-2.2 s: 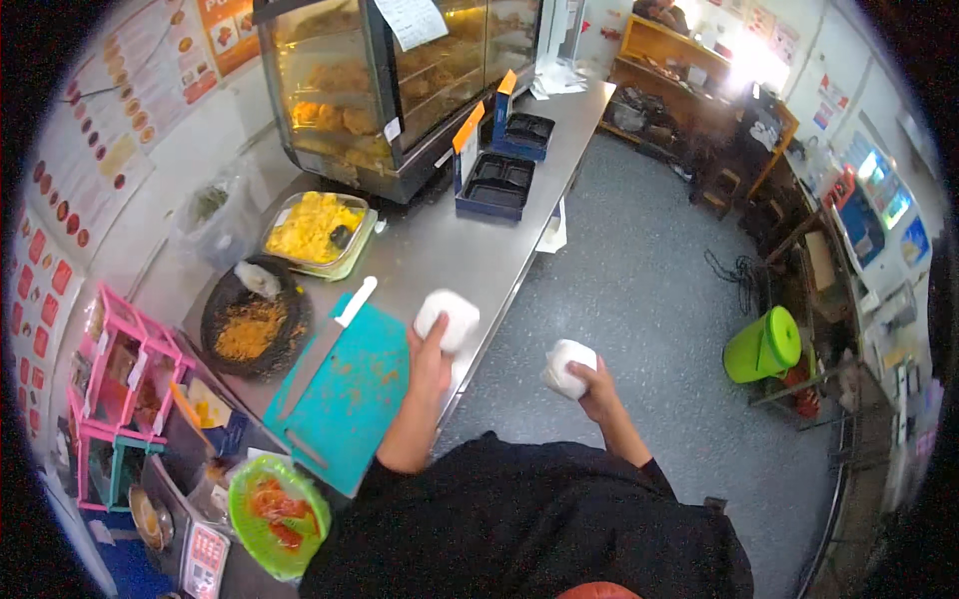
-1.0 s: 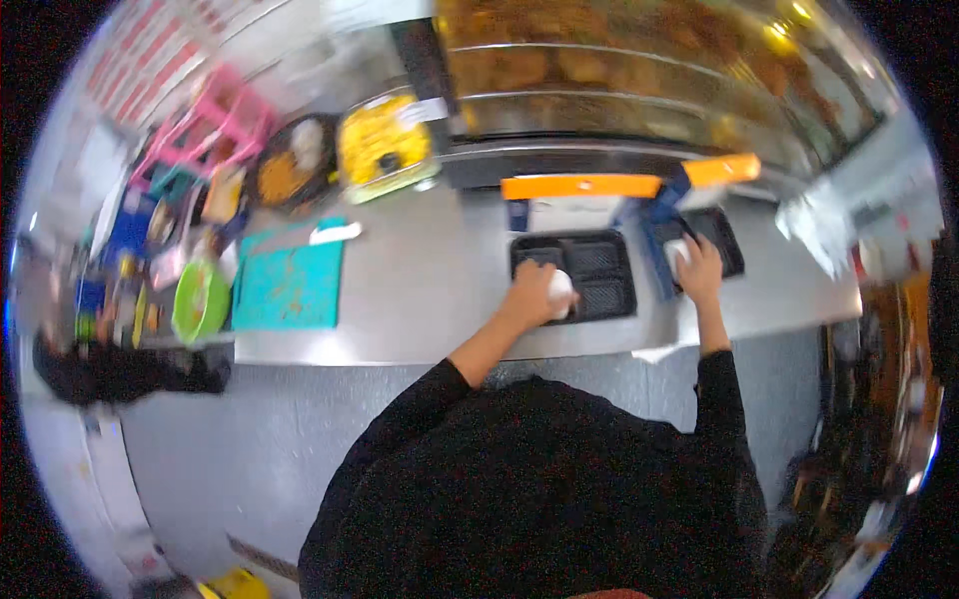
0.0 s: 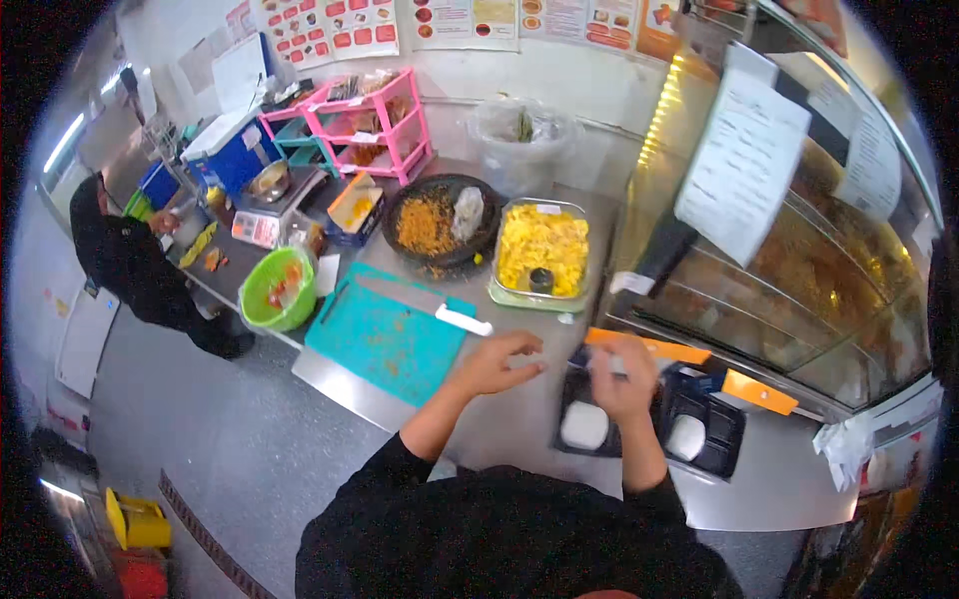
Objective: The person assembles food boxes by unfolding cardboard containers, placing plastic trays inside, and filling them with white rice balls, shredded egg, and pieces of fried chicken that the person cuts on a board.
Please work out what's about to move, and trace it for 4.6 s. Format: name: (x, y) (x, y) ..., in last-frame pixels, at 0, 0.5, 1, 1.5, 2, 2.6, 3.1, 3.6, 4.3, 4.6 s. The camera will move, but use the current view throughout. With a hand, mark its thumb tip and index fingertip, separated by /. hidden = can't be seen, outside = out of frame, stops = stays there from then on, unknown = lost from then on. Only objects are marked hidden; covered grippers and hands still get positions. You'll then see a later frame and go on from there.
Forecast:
small green sauce packet: hidden hidden hidden hidden (437, 280) (602, 382) (598, 376) (595, 371) (594, 384) (593, 382)
small green sauce packet: hidden hidden hidden (546, 115) (447, 303) (719, 413) (705, 404) (691, 396) stops
left hand: (542, 380)/(543, 355) (406, 362)/(409, 353) (405, 338)/(404, 332) (406, 313)/(407, 308) (437, 268)/(443, 265) (594, 380)/(595, 374) (578, 380)/(588, 375) (580, 386)/(583, 377) (579, 377)/(588, 371) (578, 376)/(588, 370)
right hand: (601, 346)/(606, 342) (531, 132)/(537, 133) (548, 116)/(557, 120) (544, 110)/(553, 105) (458, 295)/(459, 299) (718, 423)/(728, 414) (712, 393)/(713, 389) (701, 401)/(699, 396) stops

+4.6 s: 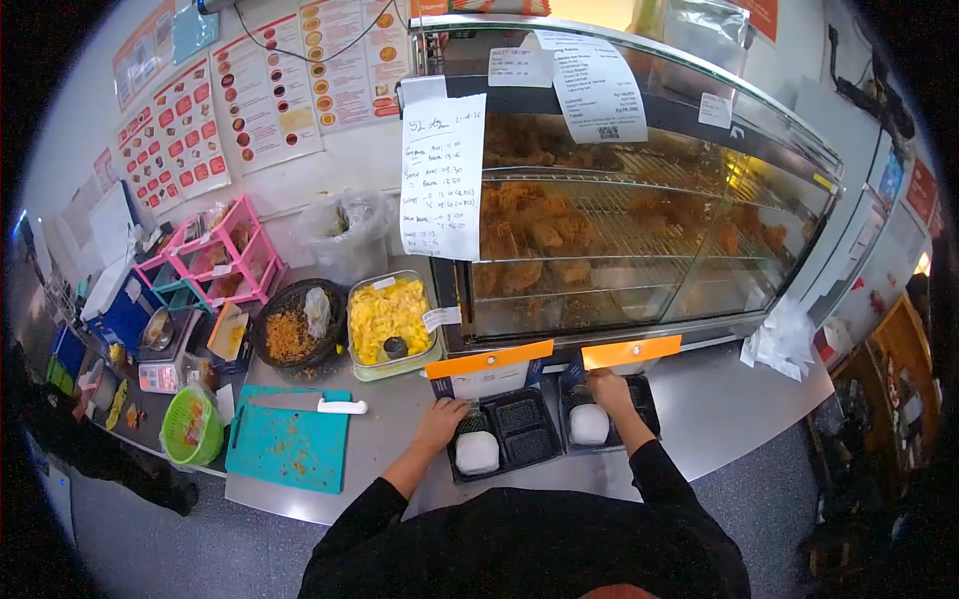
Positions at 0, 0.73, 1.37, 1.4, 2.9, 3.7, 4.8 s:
left hand: (457, 418)/(465, 410) (455, 421)/(458, 412) (453, 442)/(435, 418) (452, 442)/(435, 418) (373, 388)/(358, 377) (316, 326)/(312, 326) (334, 391)/(339, 381)
right hand: (592, 384)/(591, 382) (590, 389)/(590, 382) (512, 471)/(510, 455) (513, 474)/(509, 460) (494, 461)/(479, 440) (461, 458)/(450, 453) (402, 378)/(381, 369)

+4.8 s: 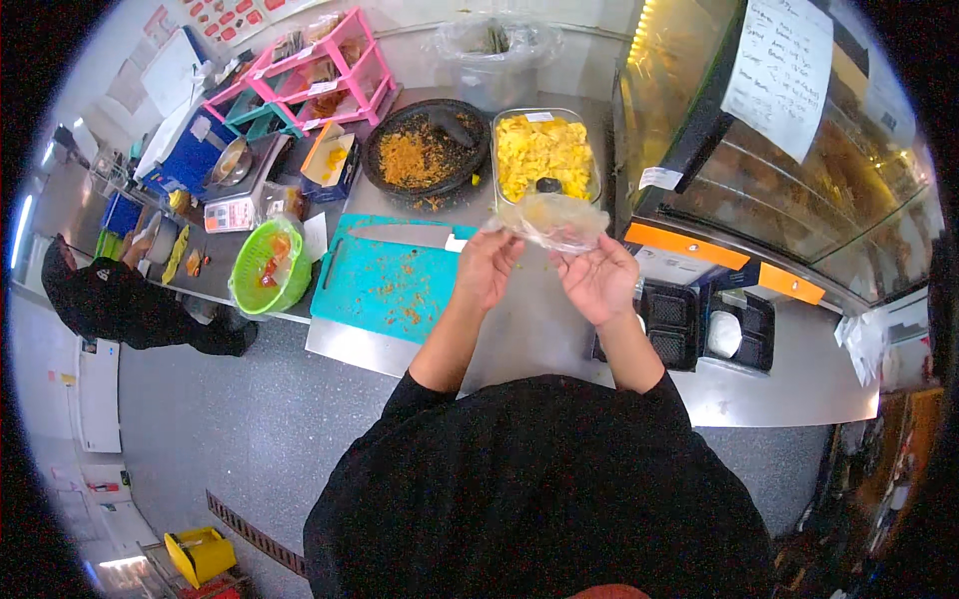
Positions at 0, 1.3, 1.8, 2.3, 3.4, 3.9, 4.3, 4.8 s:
left hand: (500, 231)/(507, 220) (538, 259)/(534, 250) (541, 247)/(540, 236) (555, 266)/(559, 246) (544, 271)/(544, 259) (576, 317)/(583, 307) (540, 278)/(545, 267) (559, 313)/(554, 298)
right hand: (604, 234)/(580, 217) (558, 254)/(562, 237) (546, 256)/(547, 246) (583, 243)/(558, 224) (560, 244)/(545, 232) (616, 231)/(547, 208) (513, 285)/(515, 252) (531, 252)/(541, 211)

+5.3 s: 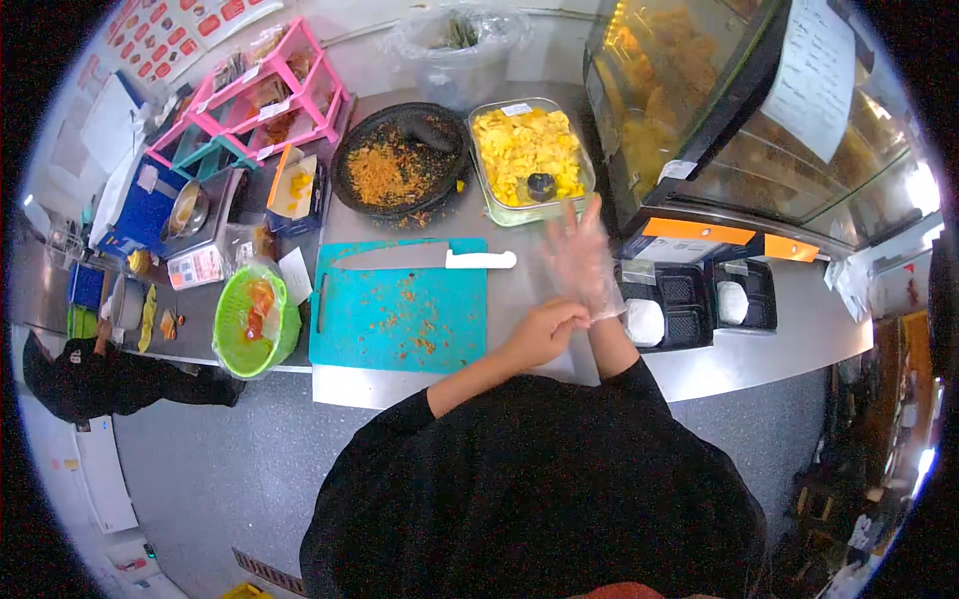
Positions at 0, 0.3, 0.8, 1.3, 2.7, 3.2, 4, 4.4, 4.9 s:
small black portion cup: (541, 186) (544, 187) (534, 166) hidden (554, 171) (550, 176) (547, 173) (545, 171) (679, 288)
portion of shredded egg: hidden hidden hidden hidden (548, 164) (545, 169) (533, 172) (543, 164) (674, 285)
left hand: (578, 322)/(582, 315) (535, 274)/(534, 267) (512, 202)/(500, 201) (513, 207)/(504, 207) (483, 220)/(463, 210) (467, 226)/(457, 217) (450, 233)/(449, 225) stops
right hand: (601, 228)/(581, 195) (549, 183)/(559, 174) (537, 174)/(530, 165) (545, 163)/(544, 155) (547, 175)/(547, 148) (540, 155)/(547, 150) (525, 156)/(532, 156) (550, 148)/(546, 152) (683, 269)/(681, 268)

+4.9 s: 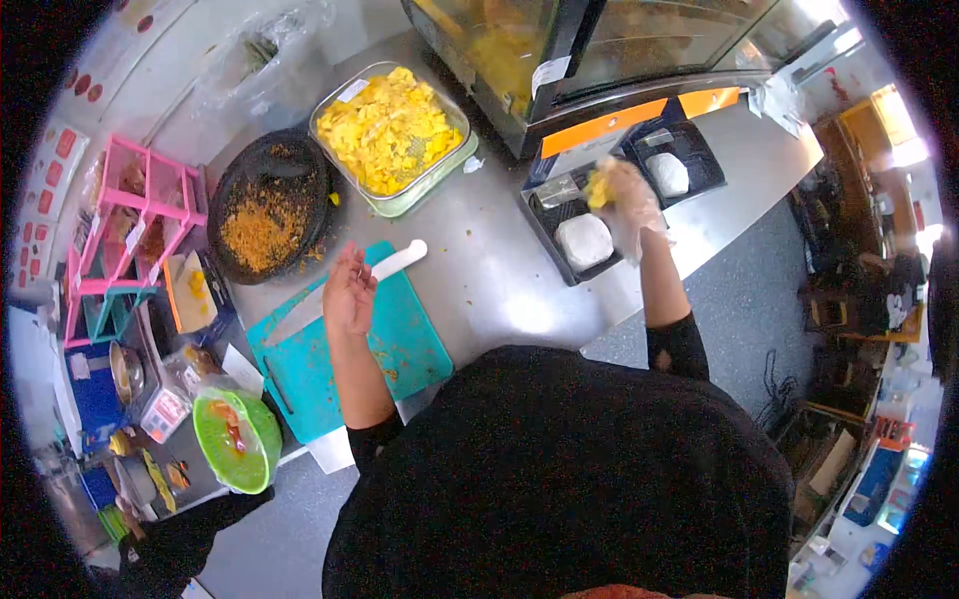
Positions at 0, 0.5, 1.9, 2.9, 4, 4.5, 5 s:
small black portion cup: (604, 187) (612, 174) hidden (404, 141) (698, 141) (694, 130) hidden
portion of shredded egg: hidden hidden hidden (396, 141) (696, 138) (680, 140) (680, 140)
left hand: (344, 259)/(349, 247) (340, 262)/(344, 250) (373, 179)/(347, 169) (316, 252)/(304, 238) (367, 280)/(352, 262) (420, 263)/(399, 249) (425, 277)/(402, 264)
right hand: (599, 167)/(596, 166) (609, 170)/(622, 153) (380, 165)/(385, 151) (392, 136)/(395, 129) (686, 135)/(688, 136) (679, 121)/(690, 125) (676, 122)/(681, 118)

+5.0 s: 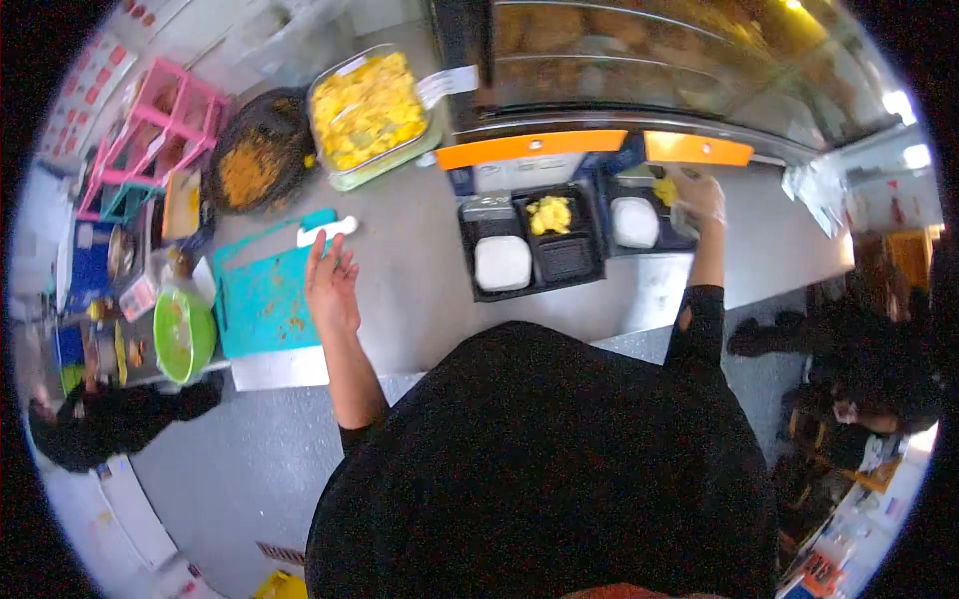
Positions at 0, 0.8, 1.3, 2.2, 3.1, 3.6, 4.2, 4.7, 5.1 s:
sliding glass warmer door: (607, 52) (607, 52) (607, 52) (607, 52) (607, 52) (607, 52) outside (786, 48) (840, 88)
left hand: (329, 252)/(322, 235) (251, 328)/(248, 310) (235, 341)/(235, 328) (240, 319)/(242, 303) (294, 271)/(296, 252) (347, 233)/(340, 209) (524, 89)/(479, 38) (680, 102)/(681, 47) (722, 123)/(738, 100)
right hand: (675, 171)/(688, 170) (358, 122)/(383, 113) (377, 127)/(379, 124) (372, 146)/(381, 138) (565, 206)/(567, 200) (552, 214)/(558, 217) (584, 241)/(579, 227) (721, 207)/(716, 185) outside

